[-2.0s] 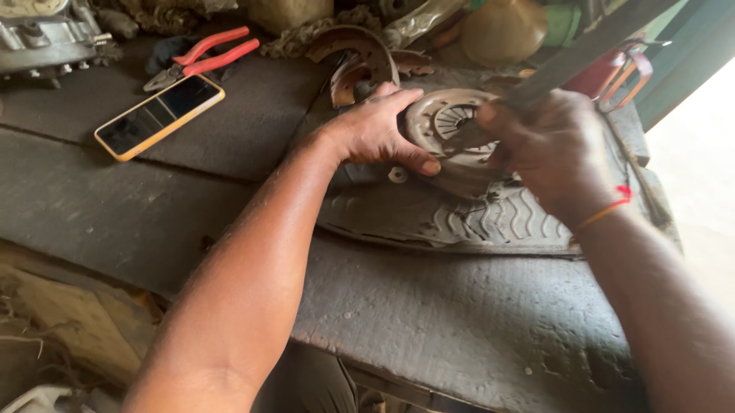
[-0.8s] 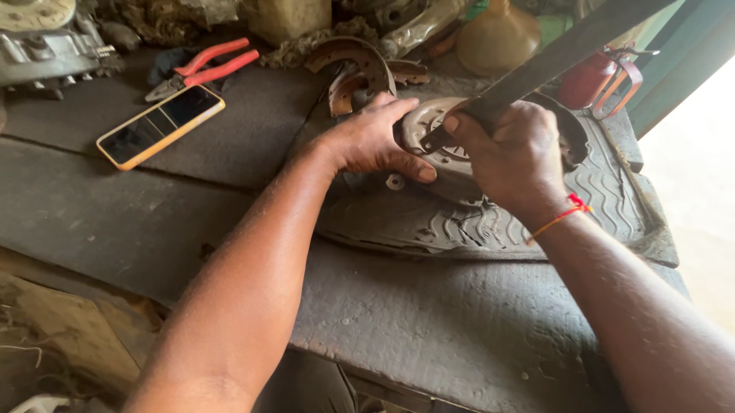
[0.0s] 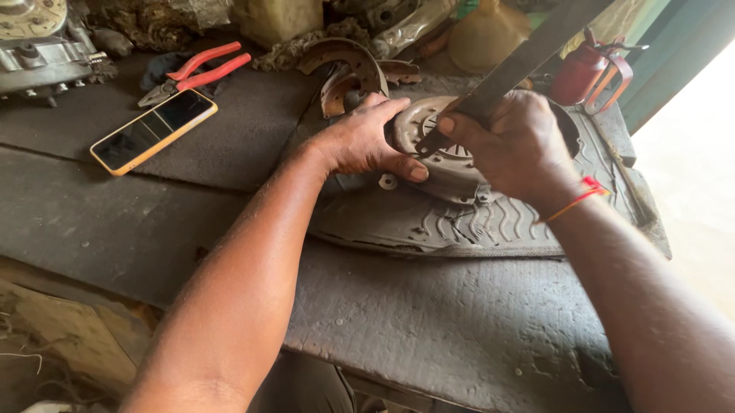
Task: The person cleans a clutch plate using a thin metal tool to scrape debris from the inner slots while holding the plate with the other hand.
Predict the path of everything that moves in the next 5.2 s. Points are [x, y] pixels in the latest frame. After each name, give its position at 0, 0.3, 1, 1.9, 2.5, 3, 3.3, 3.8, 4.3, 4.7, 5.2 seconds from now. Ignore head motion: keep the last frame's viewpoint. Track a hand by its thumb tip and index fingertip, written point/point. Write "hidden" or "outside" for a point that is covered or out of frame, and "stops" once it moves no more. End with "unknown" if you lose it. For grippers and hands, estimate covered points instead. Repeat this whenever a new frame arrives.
round metal clutch pressure plate: [446, 142] [445, 146] [461, 147] [456, 155] [462, 148] [460, 147] [478, 148] [478, 149] [472, 150] stops
long flat metal blade: [528, 60] [543, 67] hidden [613, 87] [615, 90] [585, 57] [629, 78] [618, 86] [596, 94] [594, 102] [592, 104]
left hand: [418, 182]/[402, 97] [419, 181]/[404, 97] [419, 121]/[401, 95] [421, 134]/[405, 117] [449, 203]/[416, 99] [422, 185]/[405, 96] [449, 196]/[420, 97] [427, 182]/[416, 97] [425, 182]/[416, 100] stops
right hand: [445, 122]/[453, 116] [463, 134]/[472, 129] [575, 126]/[569, 117] [559, 132]/[543, 139] [568, 121]/[546, 126] [557, 85]/[534, 98] [536, 101]/[534, 91] [525, 153]/[514, 128] [484, 155]/[476, 136] [478, 151]/[472, 134] [477, 150]/[470, 133]

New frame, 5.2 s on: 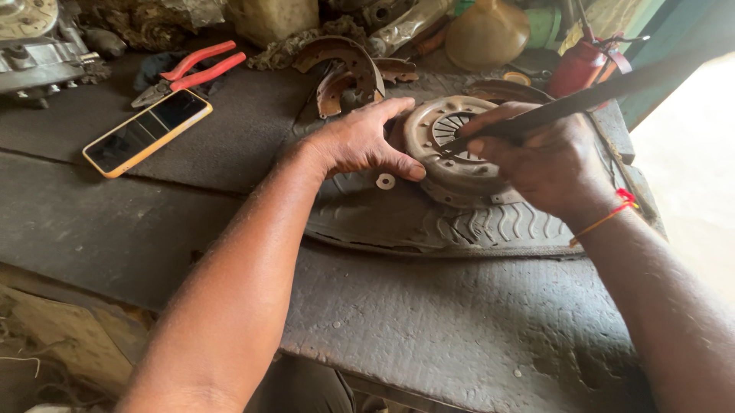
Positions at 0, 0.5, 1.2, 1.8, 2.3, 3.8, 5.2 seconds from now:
long flat metal blade: [586, 99] [587, 91] [593, 91] [588, 94] [612, 132] [587, 94] [624, 100]
right hand: [472, 147]/[464, 130] [469, 146]/[464, 131] [476, 156]/[466, 137] [489, 158]/[482, 140] [498, 172]/[492, 160] [478, 151]/[471, 135] [507, 149]/[508, 140]

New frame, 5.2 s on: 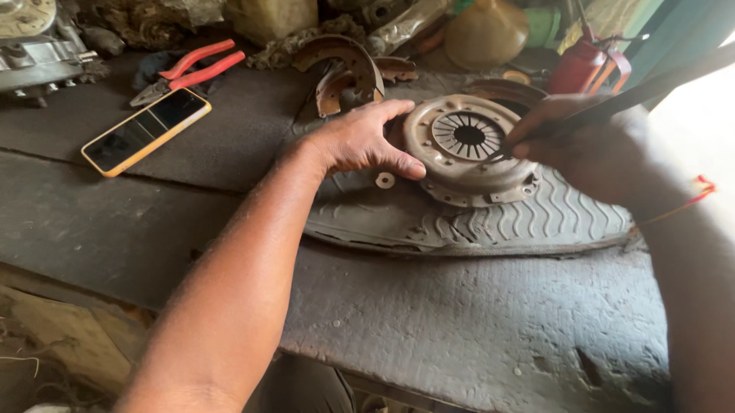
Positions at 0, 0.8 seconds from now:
right hand: [504, 150]/[505, 141] [533, 129]/[528, 113]

